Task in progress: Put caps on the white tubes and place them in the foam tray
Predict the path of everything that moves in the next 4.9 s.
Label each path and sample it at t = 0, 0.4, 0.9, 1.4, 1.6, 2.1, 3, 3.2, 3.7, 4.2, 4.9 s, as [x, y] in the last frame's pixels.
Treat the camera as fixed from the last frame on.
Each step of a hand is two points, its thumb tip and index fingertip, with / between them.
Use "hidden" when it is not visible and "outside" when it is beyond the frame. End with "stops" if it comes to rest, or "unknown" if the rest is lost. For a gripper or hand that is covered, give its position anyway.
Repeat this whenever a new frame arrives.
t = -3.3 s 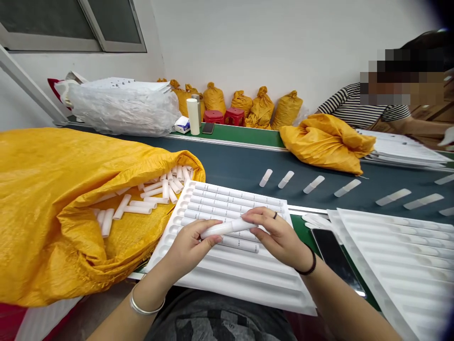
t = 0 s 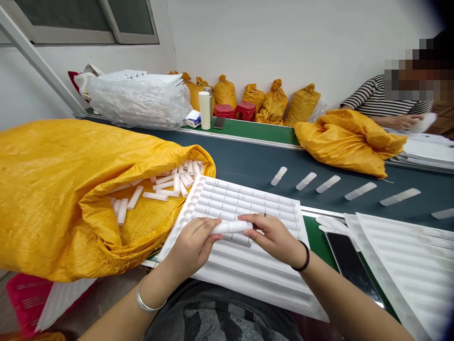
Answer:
white tube cap: [241, 225] [258, 178] [267, 180] stops
white tube: hidden [138, 192] [189, 204] [227, 221] [220, 227] [212, 225] [204, 227] [208, 225] [262, 170] [268, 171] [268, 171]
white tube cap: hidden [241, 239] [242, 239] [246, 219] [240, 222] [240, 220] [233, 224] [229, 218] [257, 179] [263, 180] [263, 180]
white tube: hidden hidden hidden hidden hidden hidden hidden hidden [173, 196] [200, 211] [212, 217]
white tube cap: hidden hidden hidden hidden hidden hidden hidden hidden [224, 235] [232, 220] [234, 214]
left hand: [220, 238]/[226, 223] [150, 196]/[157, 193] [189, 209]/[189, 201] [218, 228]/[224, 214] [218, 232]/[223, 215] [214, 227]/[217, 215] [219, 230]/[223, 224] [215, 227]/[215, 210] [171, 199]/[174, 194] [205, 216]/[206, 207] [211, 226]/[217, 210]
right hand: [242, 234]/[235, 222] [252, 177]/[255, 177] [251, 244]/[249, 241] [255, 224]/[248, 213] [250, 228]/[241, 215] [250, 225]/[242, 214] [244, 229]/[237, 216] [232, 220]/[229, 211] [256, 181]/[261, 180] [234, 226]/[234, 220] [239, 214]/[233, 207]

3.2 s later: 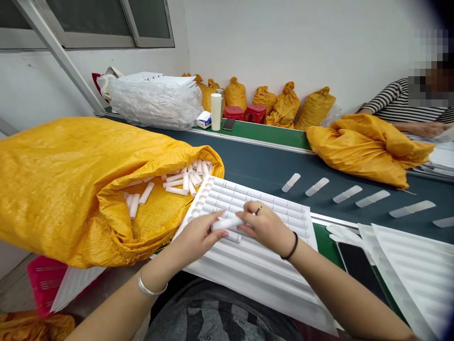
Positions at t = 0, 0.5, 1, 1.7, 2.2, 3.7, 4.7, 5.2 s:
white tube: [221, 224] [273, 173] [307, 183] stops
white tube cap: [239, 219] [267, 182] [297, 192] stops
white tube: hidden [183, 194] [212, 210] [223, 216] [226, 217] [278, 177] stops
white tube cap: hidden [230, 236] [239, 222] [243, 216] [245, 216] [268, 185] stops
white tube: hidden hidden hidden hidden hidden [206, 195] [205, 219] [206, 227]
white tube cap: hidden hidden hidden hidden hidden [219, 231] [231, 214] [223, 226]
left hand: [222, 227]/[223, 210] [180, 196]/[183, 192] [214, 215]/[214, 207] [219, 226]/[226, 210] [218, 227]/[227, 210] [207, 199]/[207, 191] [212, 224]/[216, 211] [208, 229]/[212, 207]
right hand: [240, 221]/[237, 212] [265, 184]/[270, 183] [241, 227]/[241, 222] [248, 216]/[242, 208] [249, 215]/[241, 212] [220, 231]/[221, 227] [240, 211]/[233, 207] [225, 228]/[223, 222]

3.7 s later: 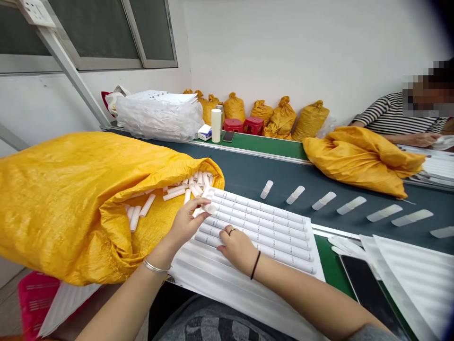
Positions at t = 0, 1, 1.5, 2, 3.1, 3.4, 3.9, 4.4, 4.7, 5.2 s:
white tube: [208, 208] [208, 232] [210, 240] [260, 182] [270, 190] stops
white tube cap: [221, 244] [233, 227] [227, 239] [256, 191] [266, 197] stops
white tube: hidden hidden hidden hidden [126, 220] [134, 224] [143, 228] [250, 182] [263, 192] [263, 192]
white tube cap: hidden hidden hidden hidden [147, 213] [152, 216] [160, 224] [246, 191] [258, 200] [258, 200]
white tube cap: hidden hidden hidden hidden hidden hidden hidden [208, 229] [210, 229] [211, 213]
left hand: [209, 212]/[208, 203] [214, 237]/[217, 224] [210, 243]/[214, 220] unknown
right hand: [221, 245]/[222, 240] [241, 224]/[234, 220] [226, 241]/[225, 235] [255, 192]/[258, 191] [222, 221]/[212, 212] [222, 220]/[215, 213] [217, 231]/[213, 223] [250, 190]/[255, 192] [215, 220]/[217, 220] [214, 217]/[209, 209]

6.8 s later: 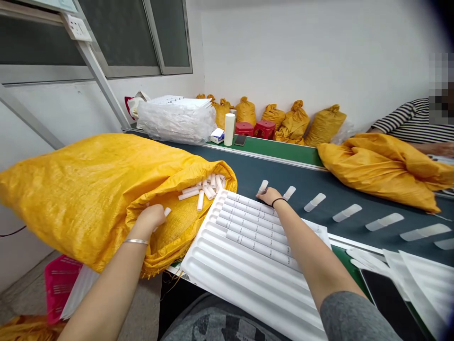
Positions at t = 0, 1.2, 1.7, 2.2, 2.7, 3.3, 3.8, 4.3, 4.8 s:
white tube: [265, 184] [308, 195] stops
white tube cap: [260, 192] [300, 203] stops
white tube: [165, 213] [211, 228] [208, 228] [213, 231] [214, 231] [265, 185] [307, 194] stops
white tube cap: [233, 236] [237, 223] [243, 223] [239, 231] [235, 231] [262, 194] [299, 201] stops
white tube: hidden hidden hidden hidden hidden [191, 202] [225, 213] [237, 216] [231, 219]
white tube cap: hidden hidden hidden hidden hidden [248, 244] [251, 230] [246, 223] [242, 222]
left hand: [175, 209]/[171, 207] [218, 237]/[224, 218] [213, 233]/[220, 218] [209, 240]/[224, 230] [220, 244]/[222, 234] [195, 200]/[194, 201] [217, 223]/[220, 214] [226, 231]/[228, 214] [228, 230]/[229, 219]
right hand: [260, 193]/[264, 193] [242, 229]/[231, 222] [249, 223]/[244, 216] [245, 222]/[243, 232] [236, 241]/[232, 234] [262, 196]/[267, 200] [252, 236]/[250, 231] [252, 230]/[245, 218] [240, 229]/[236, 219]

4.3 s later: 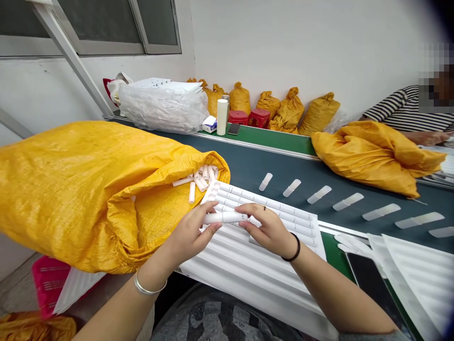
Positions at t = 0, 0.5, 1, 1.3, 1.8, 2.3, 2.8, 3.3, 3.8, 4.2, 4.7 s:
white tube: [214, 218] [213, 218] [251, 175] [261, 176] stops
white tube cap: [236, 217] [231, 215] [248, 184] [257, 185] stops
white tube: hidden hidden [187, 196] [206, 198] [252, 228] [250, 230] [242, 219] [247, 187] [265, 172] stops
white tube cap: hidden hidden [256, 239] [257, 239] [257, 226] [259, 221] [252, 222] [253, 184] [260, 181] stops
white tube: hidden hidden hidden hidden hidden hidden hidden hidden [188, 189] [227, 207] [231, 221]
white tube cap: hidden hidden hidden hidden hidden hidden hidden [273, 246] [273, 246] [270, 234] [256, 219]
left hand: [216, 224]/[219, 207] [219, 223]/[220, 211] [191, 196]/[194, 196] [207, 203]/[209, 195] [237, 230]/[245, 216] [229, 229]/[233, 218] [225, 230]/[235, 216] [193, 189]/[198, 180] [193, 192]/[190, 187] [231, 212]/[226, 203] [233, 228]/[234, 218]
right hand: [243, 222]/[236, 210] [232, 220]/[228, 211] [247, 182]/[251, 182] [264, 244]/[263, 242] [265, 231]/[258, 221] [267, 225]/[261, 213] [256, 222]/[250, 220] [242, 192]/[242, 189] [263, 212]/[265, 218] [271, 241]/[269, 234] [271, 222]/[257, 213]

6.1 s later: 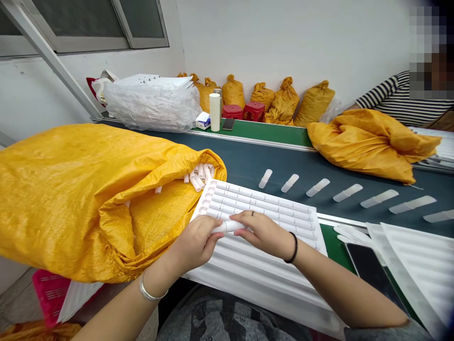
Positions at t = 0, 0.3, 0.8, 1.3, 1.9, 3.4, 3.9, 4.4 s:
white tube: [219, 227] [241, 175] [222, 184] [208, 226] [261, 171] [283, 175] stops
white tube cap: [237, 224] [247, 175] [238, 195] [230, 227] [257, 180] [276, 184] stops
white tube: hidden hidden [175, 184] [202, 191] [189, 201] [213, 221] [216, 226] [218, 201]
white tube cap: hidden hidden hidden hidden [294, 254] [241, 219] [235, 224] [235, 205]
left hand: [221, 235]/[224, 226] [182, 198]/[174, 187] [181, 177]/[180, 180] [212, 197]/[211, 192] [197, 205]/[194, 195] [212, 229]/[216, 215] [213, 231]/[222, 217] [204, 216]/[206, 198]
right hand: [234, 234]/[227, 223] [240, 179]/[239, 176] [234, 199]/[229, 189] [226, 235]/[222, 221] [253, 178]/[257, 177] [247, 221]/[241, 211] [239, 222]/[233, 220] [237, 210]/[235, 203]

